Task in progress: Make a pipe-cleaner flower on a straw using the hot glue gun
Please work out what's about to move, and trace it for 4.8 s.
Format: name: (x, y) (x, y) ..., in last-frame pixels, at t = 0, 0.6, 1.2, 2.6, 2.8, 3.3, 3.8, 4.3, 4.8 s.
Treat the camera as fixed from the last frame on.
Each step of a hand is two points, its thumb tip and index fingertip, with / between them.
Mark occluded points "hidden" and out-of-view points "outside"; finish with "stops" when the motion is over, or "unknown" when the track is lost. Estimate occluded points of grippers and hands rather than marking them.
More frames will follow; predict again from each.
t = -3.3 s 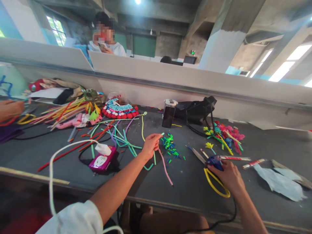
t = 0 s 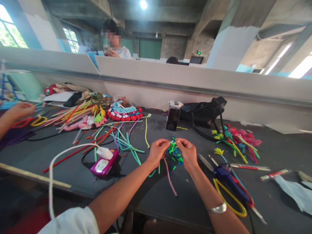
blue hot glue gun: (226, 177) (226, 177) (226, 177) (237, 178) (241, 168) (190, 151) stops
right hand: (177, 141)/(176, 141) (176, 141)/(175, 141) (176, 141)/(175, 141) (230, 177)/(238, 178) (230, 168)/(224, 168) (187, 153)/(183, 155) (186, 154)/(184, 158) stops

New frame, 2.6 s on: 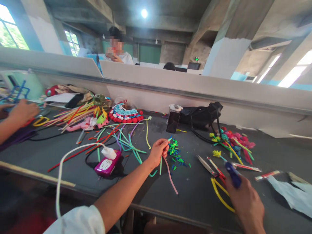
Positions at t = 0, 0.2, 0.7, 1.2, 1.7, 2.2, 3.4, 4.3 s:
blue hot glue gun: (234, 175) (237, 164) (191, 150) (191, 150) (190, 150) (191, 150) (196, 153) (224, 178)
right hand: (228, 176)/(234, 178) (227, 167)/(222, 167) (188, 153)/(183, 155) (186, 154)/(184, 158) (186, 154)/(185, 160) (186, 154)/(185, 158) (190, 156)/(187, 159) (222, 181)/(231, 178)

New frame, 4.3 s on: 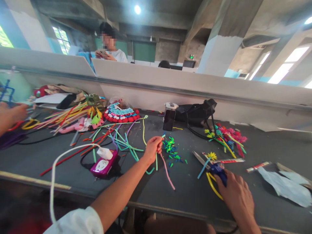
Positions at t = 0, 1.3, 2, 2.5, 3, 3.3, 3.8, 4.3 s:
right hand: (216, 176)/(225, 172) (175, 137)/(174, 134) (168, 142)/(170, 139) (167, 142)/(166, 142) (171, 139)/(170, 141) stops

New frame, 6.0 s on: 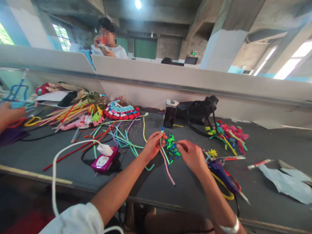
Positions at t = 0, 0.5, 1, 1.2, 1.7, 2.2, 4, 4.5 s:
blue hot glue gun: (218, 170) (218, 170) (220, 171) (229, 171) (205, 160) (186, 146) stops
scissors with red and yellow handles: (220, 182) (220, 182) (220, 182) (220, 182) (220, 182) (220, 182) (205, 162) (167, 142)
right hand: (178, 146)/(176, 146) (241, 180)/(241, 178) (222, 177)/(225, 174) (229, 179)/(234, 172) (207, 167)/(209, 158) (191, 151)/(190, 143) (194, 160)/(201, 149) (167, 145)/(170, 136)

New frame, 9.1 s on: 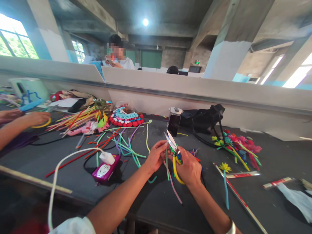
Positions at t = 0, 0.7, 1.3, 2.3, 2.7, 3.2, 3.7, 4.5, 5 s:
blue hot glue gun: (195, 156) (195, 156) (195, 156) (195, 156) (195, 156) (192, 160) (211, 146) (191, 153) (197, 160)
light green straw with flower tip: (167, 161) (167, 160) (167, 160) (166, 161) (165, 161) (165, 159) (163, 160) stops
scissors with red and yellow handles: (175, 153) (175, 153) (175, 153) (228, 179) (249, 190) (252, 194) stops

